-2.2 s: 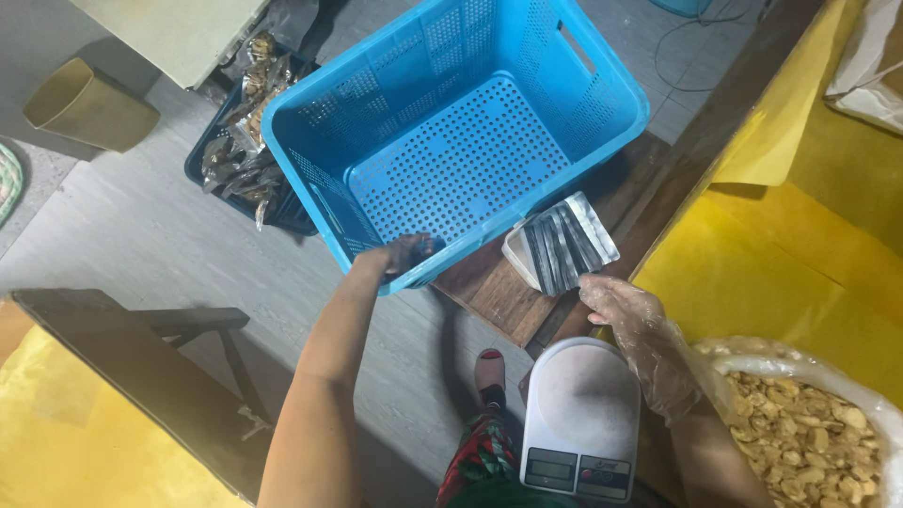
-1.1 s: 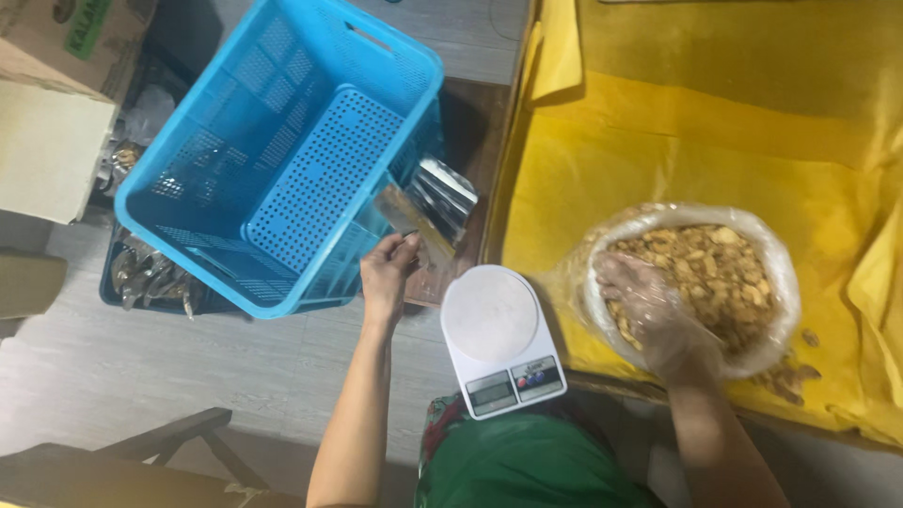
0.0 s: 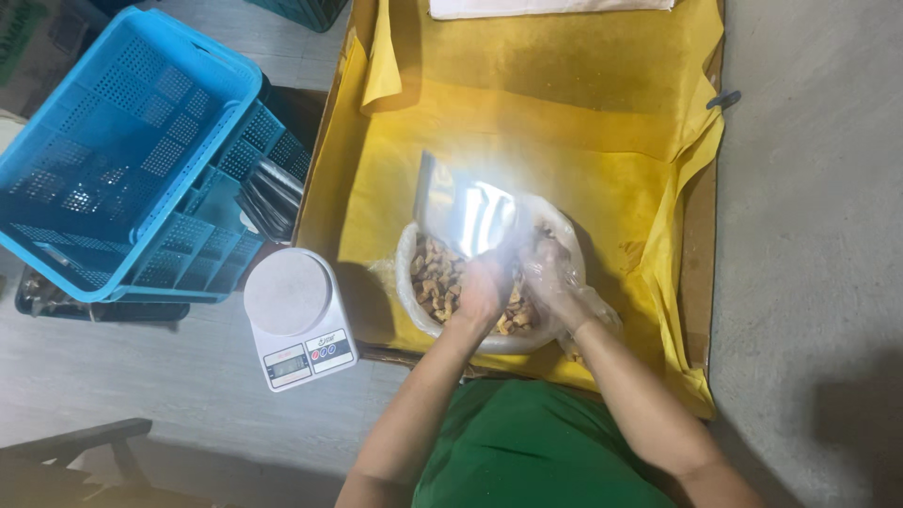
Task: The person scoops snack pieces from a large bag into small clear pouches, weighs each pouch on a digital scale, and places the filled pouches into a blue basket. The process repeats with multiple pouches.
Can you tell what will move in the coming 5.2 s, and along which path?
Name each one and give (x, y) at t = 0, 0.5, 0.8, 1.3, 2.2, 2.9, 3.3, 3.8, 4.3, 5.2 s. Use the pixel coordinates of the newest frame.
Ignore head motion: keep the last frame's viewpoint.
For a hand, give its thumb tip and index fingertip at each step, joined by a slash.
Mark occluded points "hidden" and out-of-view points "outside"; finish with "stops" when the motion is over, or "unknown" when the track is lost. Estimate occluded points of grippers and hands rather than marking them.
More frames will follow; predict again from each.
clear and silver foil pouch: (470, 209) (484, 201) (480, 222) (500, 221) (503, 227) (509, 238) (534, 253) (528, 246) (490, 210) (388, 218)
left hand: (510, 250)/(520, 218) (476, 256)/(464, 198) (408, 218)/(400, 192) (408, 218)/(418, 207) (455, 225)/(434, 189) (441, 217)/(444, 226) (444, 230)/(450, 240) (443, 226)/(454, 236) (458, 218)/(487, 198) (360, 242)/(371, 194)
right hand: (518, 229)/(512, 229) (497, 234)/(496, 245) (554, 219)/(530, 207) (558, 232)/(557, 226) (549, 241)/(537, 242) (557, 261)/(552, 247) (593, 257)/(584, 259) (600, 249)/(596, 246) (501, 200)/(494, 180) (450, 285)/(456, 238)

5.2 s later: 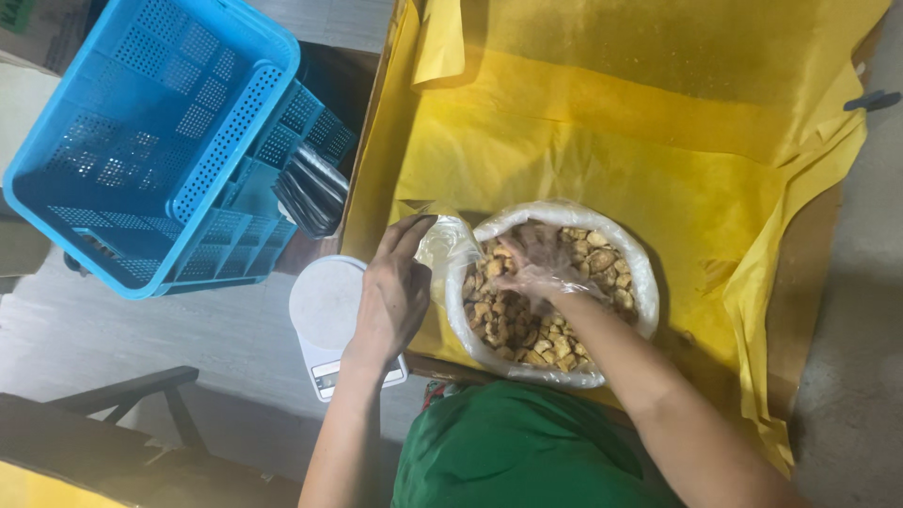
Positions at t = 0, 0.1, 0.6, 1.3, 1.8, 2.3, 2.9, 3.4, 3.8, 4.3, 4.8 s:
clear and silver foil pouch: (444, 247) (444, 251) (445, 272) (549, 296) (567, 298) (485, 281) (456, 279) (481, 277) (505, 282) (574, 292) (574, 288)
handful of snack pieces: hidden hidden hidden (612, 275) (573, 299) hidden hidden hidden hidden hidden hidden
handful of snack pieces: hidden hidden hidden hidden hidden hidden hidden hidden (567, 281) (620, 294) (591, 291)
left hand: (412, 272)/(427, 219) (409, 277)/(424, 224) (411, 303)/(429, 246) (562, 327)/(556, 274) (572, 320)/(564, 268) (475, 306)/(464, 255) (446, 308)/(433, 255) (467, 305)/(461, 247) (489, 313)/(491, 247) (587, 310)/(563, 251) (575, 313)/(553, 252)
right hand: (497, 292)/(505, 239) (494, 291)/(501, 245) (511, 303)/(505, 267) (632, 287)/(636, 253) (714, 277)/(666, 249) (548, 349)/(541, 298) (514, 335)/(514, 275) (518, 324)/(522, 280) (561, 282)/(553, 260) (653, 286)/(650, 242) (628, 266)/(652, 241)

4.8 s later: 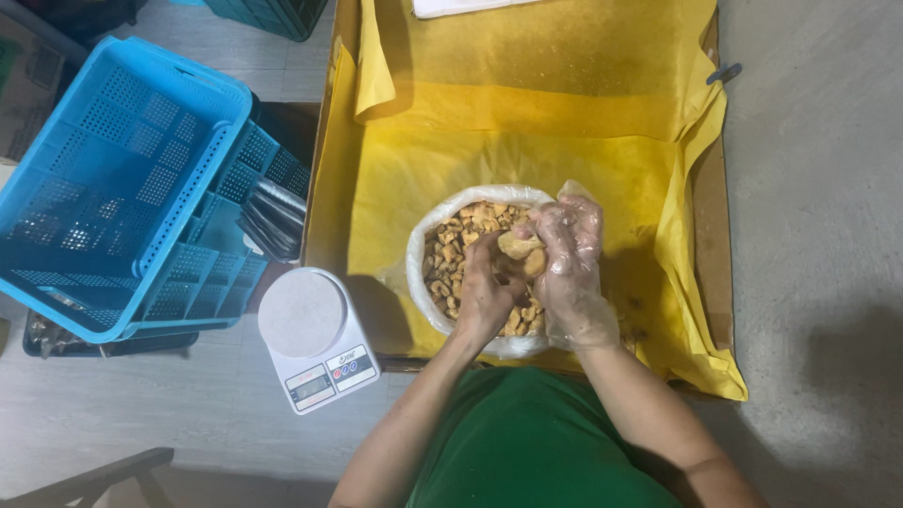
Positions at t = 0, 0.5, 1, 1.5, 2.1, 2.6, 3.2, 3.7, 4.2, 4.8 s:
clear and silver foil pouch: (516, 260) (505, 275) (456, 282) (458, 286) (505, 257) (503, 259) (435, 268) (451, 261) (519, 256) (509, 265)
left hand: (521, 281)/(495, 232) (492, 287)/(494, 259) (443, 302)/(446, 261) (440, 326)/(447, 266) (515, 275)/(501, 234) (493, 274)/(502, 240) (419, 286)/(424, 244) (437, 285)/(440, 238) (517, 273)/(514, 230) (489, 277)/(502, 247)
right hand: (548, 220)/(565, 199) (588, 206)/(594, 195) (496, 265)/(509, 216) (505, 264)/(499, 252) (549, 220)/(546, 195) (581, 195)/(582, 187) (488, 287)/(470, 260) (511, 271)/(505, 277) (556, 219)/(542, 207) (600, 215)/(607, 197)

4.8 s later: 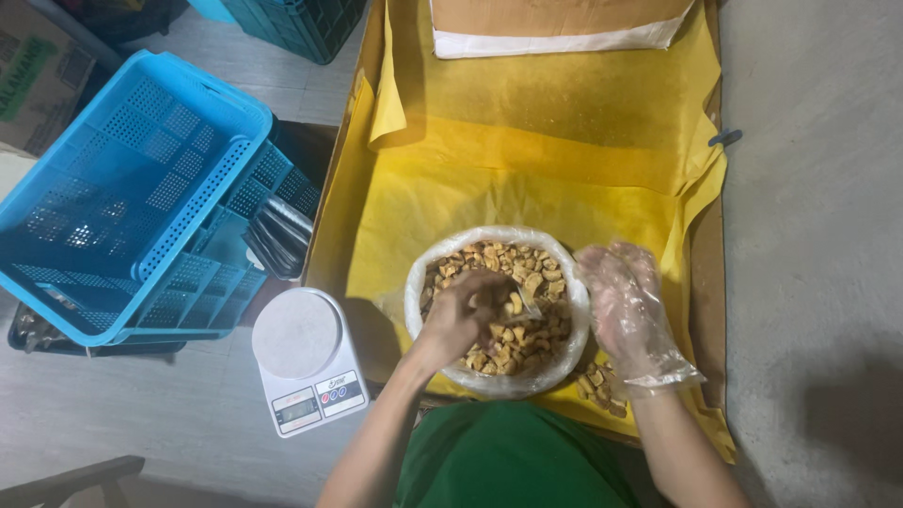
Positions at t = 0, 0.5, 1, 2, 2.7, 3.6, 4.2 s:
clear and silver foil pouch: (514, 302) (425, 322) (221, 386) (205, 390) (475, 429) (547, 451) (532, 450)
left hand: (493, 311)/(508, 283) (408, 327)/(421, 293) (199, 380)/(197, 338) (241, 376)/(232, 361) (475, 306)/(459, 307) (517, 348)/(516, 340) (517, 327)/(520, 310)
right hand: (605, 262)/(613, 245) (541, 309)/(539, 294) (514, 328)/(512, 314) (519, 335)/(514, 320) (497, 315)/(471, 275) (559, 335)/(544, 302) (584, 336)/(552, 318)

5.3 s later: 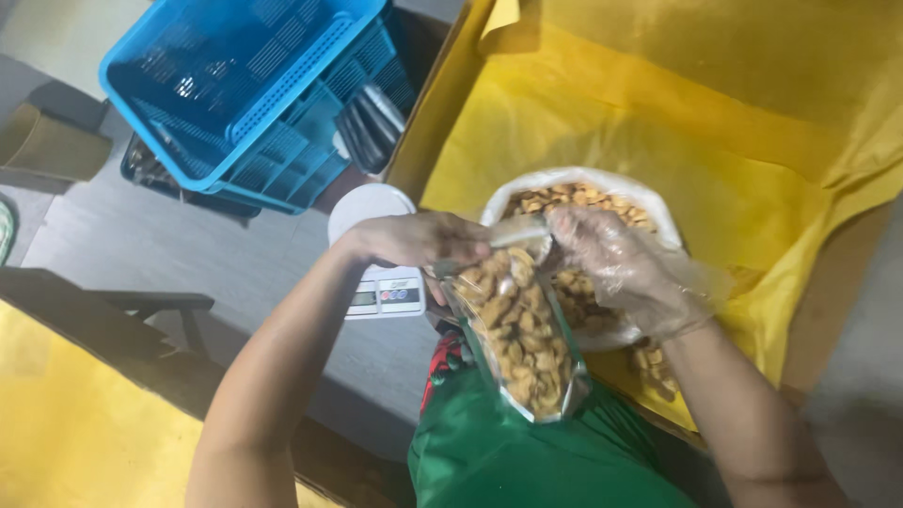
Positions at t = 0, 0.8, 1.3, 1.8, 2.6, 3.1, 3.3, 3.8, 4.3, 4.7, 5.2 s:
clear and silver foil pouch: (514, 322) (252, 124) (256, 138) (256, 138) hidden hidden hidden hidden hidden hidden hidden
clear and silver foil pouch: hidden hidden hidden (379, 169) (481, 142) (610, 218) (593, 179) (592, 172) (600, 137) (594, 146) (581, 158)
left hand: (487, 254)/(501, 248) (281, 134)/(290, 116) (302, 139)/(293, 122) (384, 176)/(387, 176) (541, 173)/(528, 179) (628, 237)/(622, 244) (602, 215)/(596, 218) (574, 182)/(583, 181) (580, 174)/(574, 186) (594, 195)/(607, 187) (570, 207)/(583, 157)
right hand: (566, 221)/(541, 222) (323, 135)/(329, 142) (353, 106)/(359, 108) (389, 134)/(396, 136) (550, 181)/(576, 122) (626, 189)/(619, 143) (608, 210)/(621, 182) (598, 187)/(598, 171) (611, 192)/(602, 187) (604, 196)/(595, 192) (605, 181)/(600, 179)

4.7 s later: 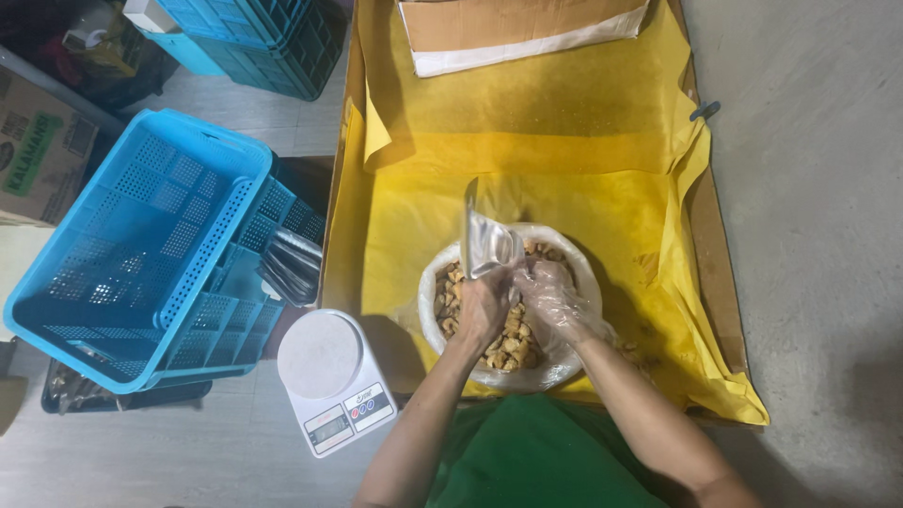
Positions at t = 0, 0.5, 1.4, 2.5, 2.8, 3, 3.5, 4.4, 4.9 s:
clear and silver foil pouch: (490, 237) (485, 249) (565, 251) (519, 272) (510, 272) (506, 269) (507, 275) (529, 272) (504, 270)
left hand: (506, 276)/(514, 266) (493, 291)/(486, 247) (405, 253)/(406, 242) (465, 273)/(448, 240) (462, 271)/(439, 236) (462, 269)/(439, 241) (443, 257)/(440, 263) (436, 273)/(448, 275) (437, 265)/(428, 254)
right hand: (515, 273)/(507, 272) (512, 261)/(508, 259) (609, 260)/(600, 266) (559, 290)/(554, 271) (561, 285)/(560, 270) (561, 279)/(560, 262) (563, 292)/(557, 280) (594, 264)/(584, 264) (518, 278)/(498, 256)

